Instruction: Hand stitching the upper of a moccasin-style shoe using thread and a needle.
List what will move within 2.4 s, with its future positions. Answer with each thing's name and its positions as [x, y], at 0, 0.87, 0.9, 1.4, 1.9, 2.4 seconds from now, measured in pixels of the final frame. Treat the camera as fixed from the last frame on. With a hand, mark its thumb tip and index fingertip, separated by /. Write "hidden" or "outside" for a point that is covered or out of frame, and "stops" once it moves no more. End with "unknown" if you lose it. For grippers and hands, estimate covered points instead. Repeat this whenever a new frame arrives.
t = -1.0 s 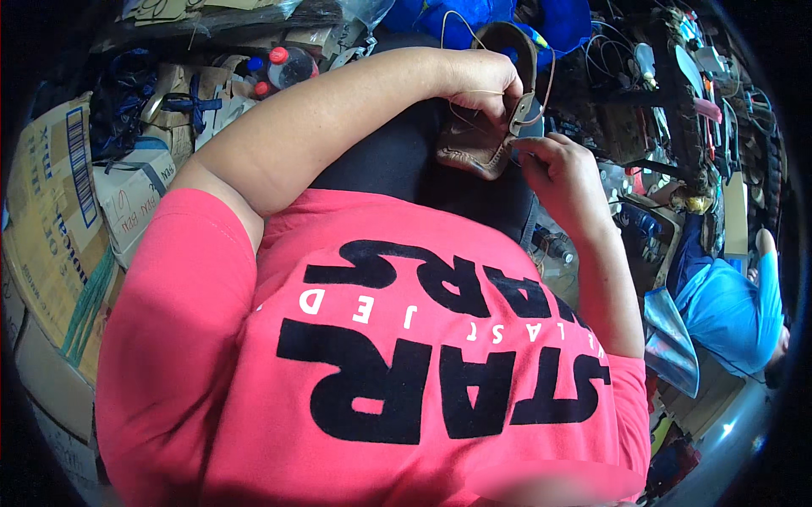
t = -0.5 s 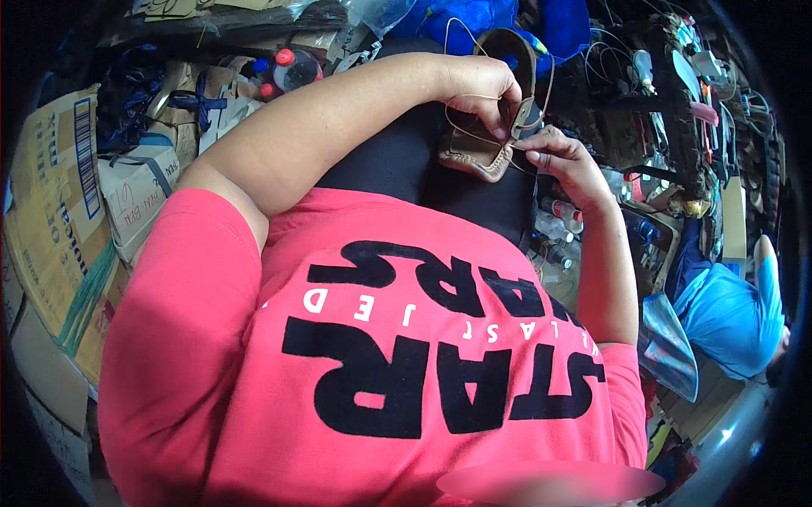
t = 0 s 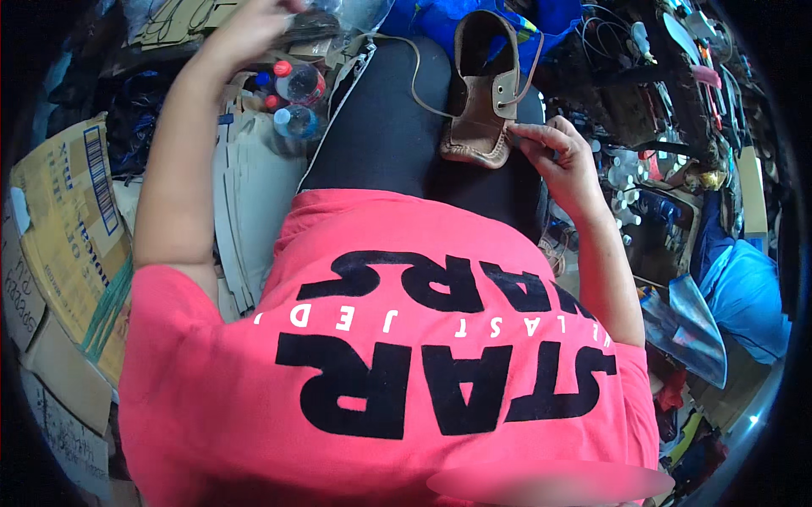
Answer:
needle with tan stitching thread: [414, 79] [473, 92] [474, 92] [484, 88] [478, 74] [499, 66]
left hand: [288, 21]/[304, 10] [463, 119]/[474, 117] [463, 119]/[474, 117] [475, 119]/[484, 116] [480, 126]/[482, 113] [477, 130]/[483, 126]
right hand: [522, 148]/[514, 130] [534, 139]/[513, 127] [534, 139]/[513, 127] [527, 140]/[510, 126] [518, 137]/[512, 120] [503, 143]/[510, 140]

